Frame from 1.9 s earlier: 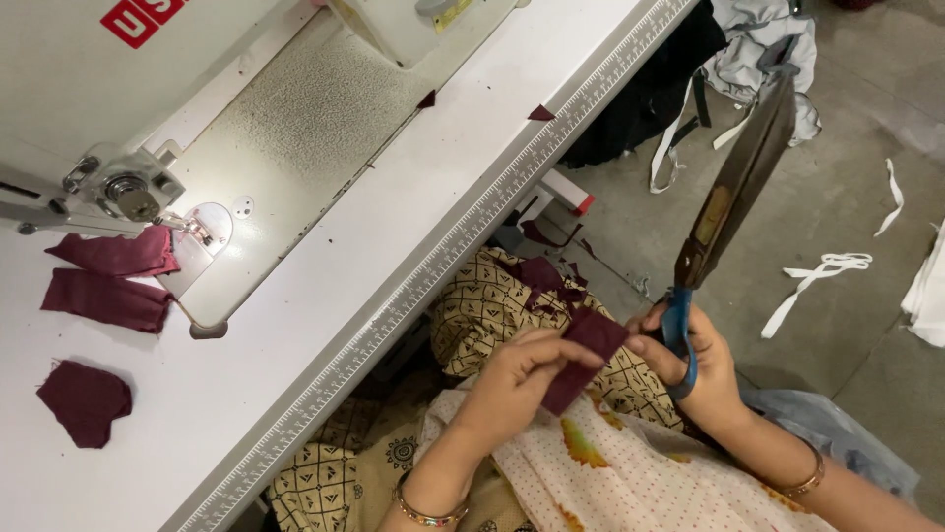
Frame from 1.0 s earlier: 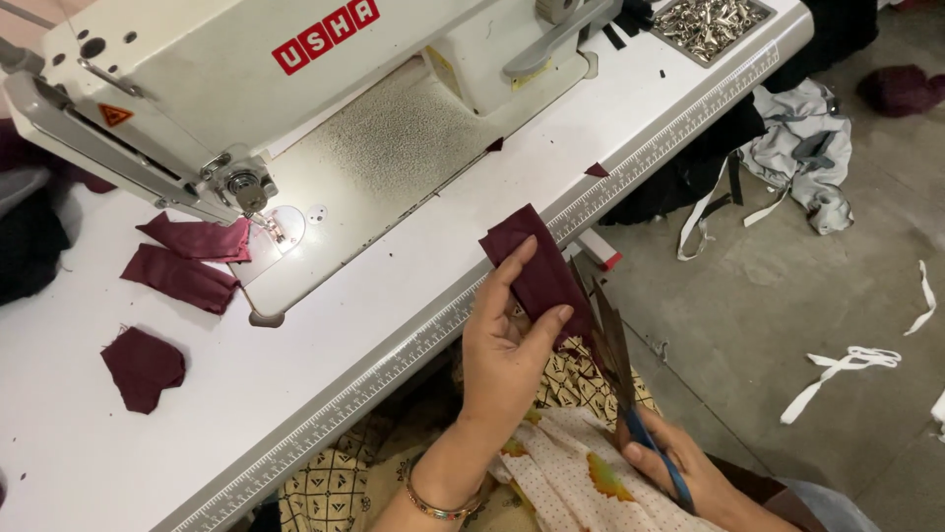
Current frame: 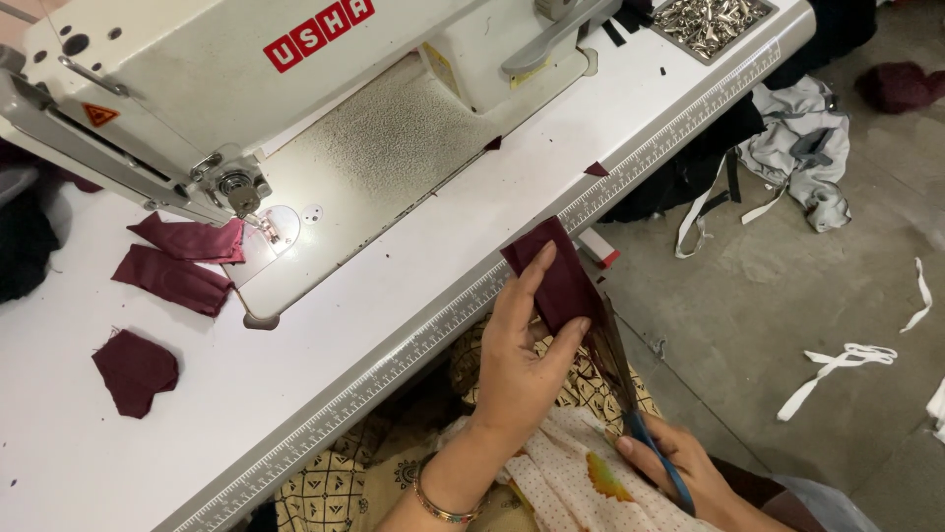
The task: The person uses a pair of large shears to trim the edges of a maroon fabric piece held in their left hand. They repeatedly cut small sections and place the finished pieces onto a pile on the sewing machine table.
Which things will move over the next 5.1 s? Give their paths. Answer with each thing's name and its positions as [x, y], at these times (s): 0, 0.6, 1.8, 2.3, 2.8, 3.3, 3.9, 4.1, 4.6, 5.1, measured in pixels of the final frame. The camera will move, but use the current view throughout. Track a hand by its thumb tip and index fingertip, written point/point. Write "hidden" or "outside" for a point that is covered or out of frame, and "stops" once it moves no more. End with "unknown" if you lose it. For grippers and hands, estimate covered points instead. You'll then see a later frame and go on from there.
large shears with blue handles: [620, 381] [633, 382] [633, 381] [634, 376] [626, 379] [628, 376] [629, 382] [635, 383] [727, 324] [746, 313]
maroon fabric piece: [557, 278] [590, 301] [576, 307] [562, 300] [559, 309] [573, 308] [568, 309] [569, 310] [617, 410] [611, 375]
left hand: [586, 324]/[554, 245] [606, 349]/[583, 264] [601, 329]/[549, 251] [569, 298]/[571, 281] [569, 308]/[572, 301] [587, 323]/[584, 305] [582, 318]/[580, 316] [580, 319]/[578, 319] [625, 420]/[636, 360] [616, 369]/[612, 332]
right hand: [621, 436]/[624, 452] [628, 434]/[624, 437] [634, 431]/[639, 452] [638, 437]/[639, 445] [632, 443]/[621, 436] [634, 436]/[626, 441] [634, 438]/[636, 460] [637, 436]/[636, 456] [656, 422]/[668, 398] [662, 393]/[679, 385]

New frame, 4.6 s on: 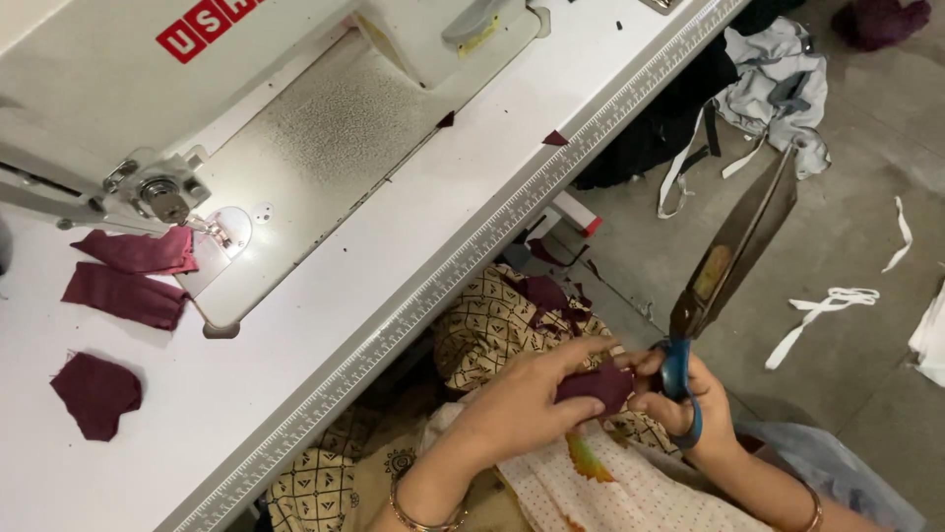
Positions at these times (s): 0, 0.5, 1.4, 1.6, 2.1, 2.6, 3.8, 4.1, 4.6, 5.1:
large shears with blue handles: [704, 293] [723, 280] [628, 337] [594, 353] [593, 355] [592, 355] [595, 357] [594, 362] [599, 360] [601, 357]
maroon fabric piece: [595, 389] [588, 354] [477, 280] [455, 265] [492, 280] [495, 283] [493, 281] [487, 279] [493, 282] [499, 283]
left hand: [599, 401]/[610, 338] [589, 349]/[586, 309] [506, 281]/[514, 283] [485, 264]/[496, 263] [517, 275]/[527, 278] [525, 279]/[533, 278] [522, 273]/[531, 284] [515, 273]/[523, 277] [521, 274]/[529, 283] [524, 273]/[534, 287]
right hand: [636, 397]/[648, 371] [641, 367]/[658, 358] [638, 400]/[633, 411] [616, 419]/[616, 428] [605, 420]/[609, 428] [602, 417]/[614, 430] [602, 416]/[609, 432] [602, 417]/[612, 437] [604, 418]/[612, 424] [604, 410]/[612, 426]

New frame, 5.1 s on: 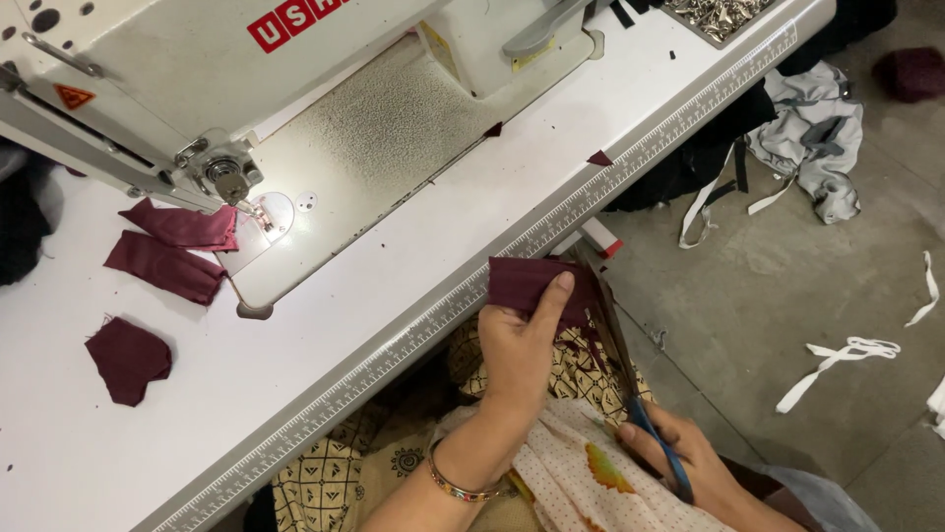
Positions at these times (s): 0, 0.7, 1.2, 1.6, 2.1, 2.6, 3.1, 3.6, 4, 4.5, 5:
large shears with blue handles: [625, 372] [636, 367] [616, 377] [617, 381] [619, 382] [623, 385] [629, 382] [629, 383] [630, 380] [632, 383] [665, 359]
maroon fabric piece: [539, 288] [519, 273] [530, 274] [562, 287] [568, 289] [565, 290] [590, 308] [587, 309] [589, 313] [588, 314] [584, 338]
left hand: [566, 280]/[572, 295] [540, 287]/[488, 248] [555, 298]/[537, 256] [585, 327]/[569, 243] [587, 332]/[569, 242] [587, 330]/[560, 237] [607, 355]/[574, 233] [606, 353]/[568, 230] [608, 360]/[577, 235] [606, 362]/[573, 237] [597, 367]/[592, 270]
right hand: [624, 426]/[631, 443] [636, 426]/[626, 419] [623, 443]/[617, 433] [622, 448]/[614, 432] [623, 439]/[625, 452] [624, 438]/[632, 460] [629, 439]/[637, 451] [628, 437]/[637, 457] [629, 437]/[633, 450] [630, 436]/[641, 459] [660, 419]/[664, 442]

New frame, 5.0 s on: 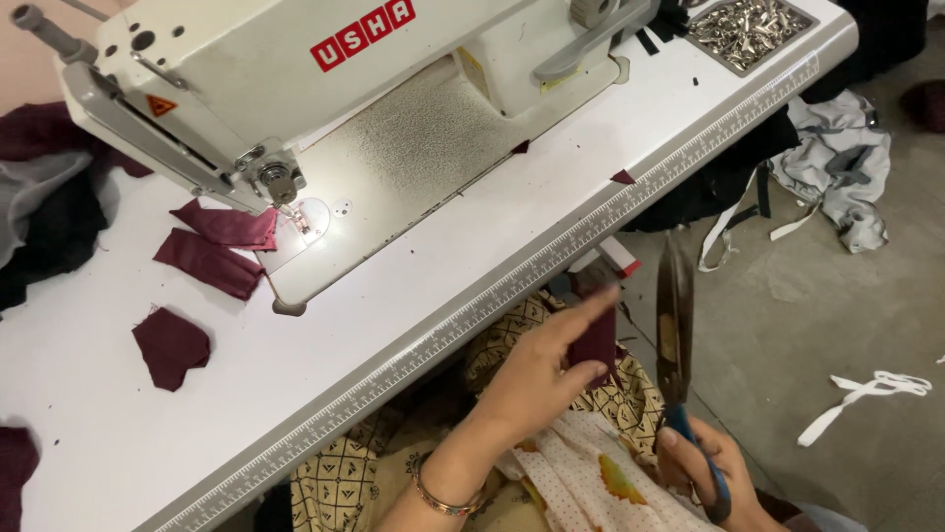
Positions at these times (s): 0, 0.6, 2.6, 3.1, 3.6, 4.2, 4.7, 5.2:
large shears with blue handles: [673, 369] [725, 325] hidden hidden [647, 384] [619, 419] [624, 420] [627, 419]
maroon fabric piece: [594, 340] [318, 333] hidden hidden [192, 356] stops
maroon fabric piece: hidden hidden [191, 277] [167, 270] [397, 364] [474, 371] [508, 375] [508, 373]
left hand: [606, 368]/[602, 275] [338, 334]/[332, 310] [218, 263]/[210, 276] [174, 258]/[164, 270] [424, 332]/[437, 316] [514, 362]/[500, 274] [538, 382]/[524, 267] [541, 381]/[524, 261]
right hand: [667, 428]/[671, 452] [708, 342]/[713, 356] unknown

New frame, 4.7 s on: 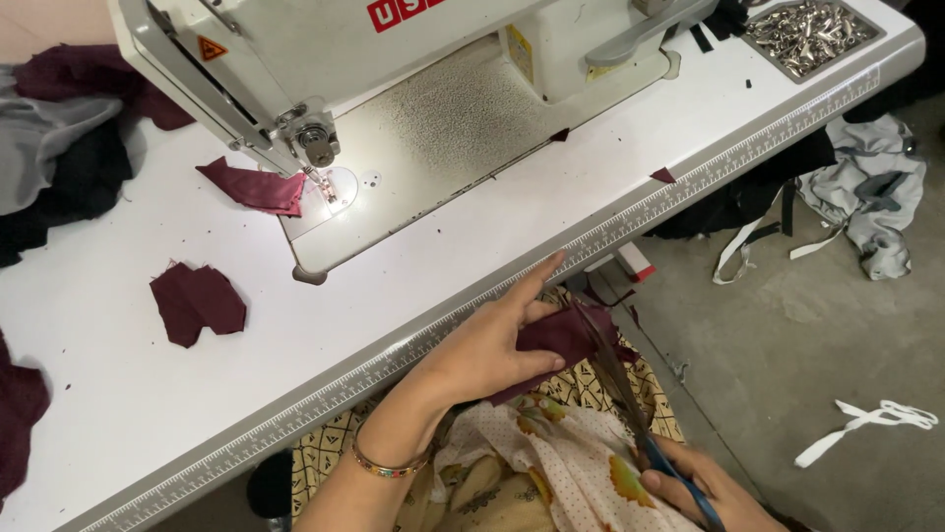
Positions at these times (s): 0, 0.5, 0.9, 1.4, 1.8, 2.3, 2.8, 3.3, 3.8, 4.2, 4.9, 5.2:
large shears with blue handles: [632, 414] [634, 414] [634, 410] [658, 396] [670, 387] [642, 394] [642, 400] [641, 400] [655, 401] stops
maroon fabric piece: [549, 347] [546, 345] [562, 359] [545, 331] [559, 315] [566, 289] [586, 291] [584, 285] [621, 310] [625, 316] [635, 325] [622, 324]
left hand: [561, 364]/[556, 248] [565, 362]/[558, 242] [575, 379]/[576, 257] [563, 346]/[555, 261] [555, 314]/[546, 271] [591, 323]/[573, 253] [613, 333]/[591, 246] [612, 328]/[590, 240] [640, 354]/[613, 252] [649, 362]/[621, 255] [650, 377]/[632, 265] [645, 358]/[590, 251]
right hand: [642, 468]/[647, 478] [648, 472]/[670, 487] [649, 476]/[657, 485] [661, 458]/[668, 474] [673, 445]/[671, 460] [651, 464]/[647, 457] [642, 459]/[645, 457] [645, 460]/[648, 467] [650, 457]/[647, 457] [652, 455]/[660, 469] stops

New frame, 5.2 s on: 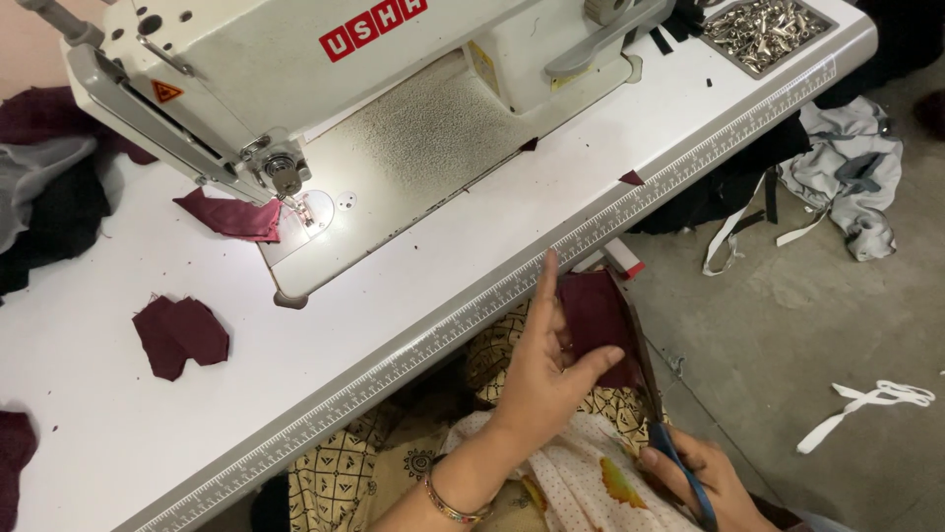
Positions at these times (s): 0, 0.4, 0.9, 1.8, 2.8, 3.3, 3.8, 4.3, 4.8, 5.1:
large shears with blue handles: [651, 396] [642, 398] [636, 399] [639, 399] [631, 393] [635, 394] [634, 395] [637, 391] [639, 388] [652, 377]
maroon fabric piece: [595, 325] [573, 322] [573, 338] [564, 325] [531, 288] [552, 304] [543, 298] [554, 308] [560, 312] [552, 301]
left hand: [619, 357]/[560, 255] [575, 309]/[585, 303] [581, 335]/[589, 333] [569, 340]/[568, 334] [554, 292]/[570, 287] [578, 314]/[586, 308] [569, 310]/[580, 310] [586, 312]/[591, 304] [591, 313]/[594, 305] [581, 309]/[582, 302]
right hand: [648, 451]/[655, 468] [647, 454]/[640, 452] [640, 458]/[626, 444] [644, 456]/[645, 467] [638, 458]/[638, 459] [641, 452]/[625, 438] [640, 453]/[640, 462] [639, 453]/[629, 445] [641, 446]/[647, 463] [652, 438]/[646, 447]

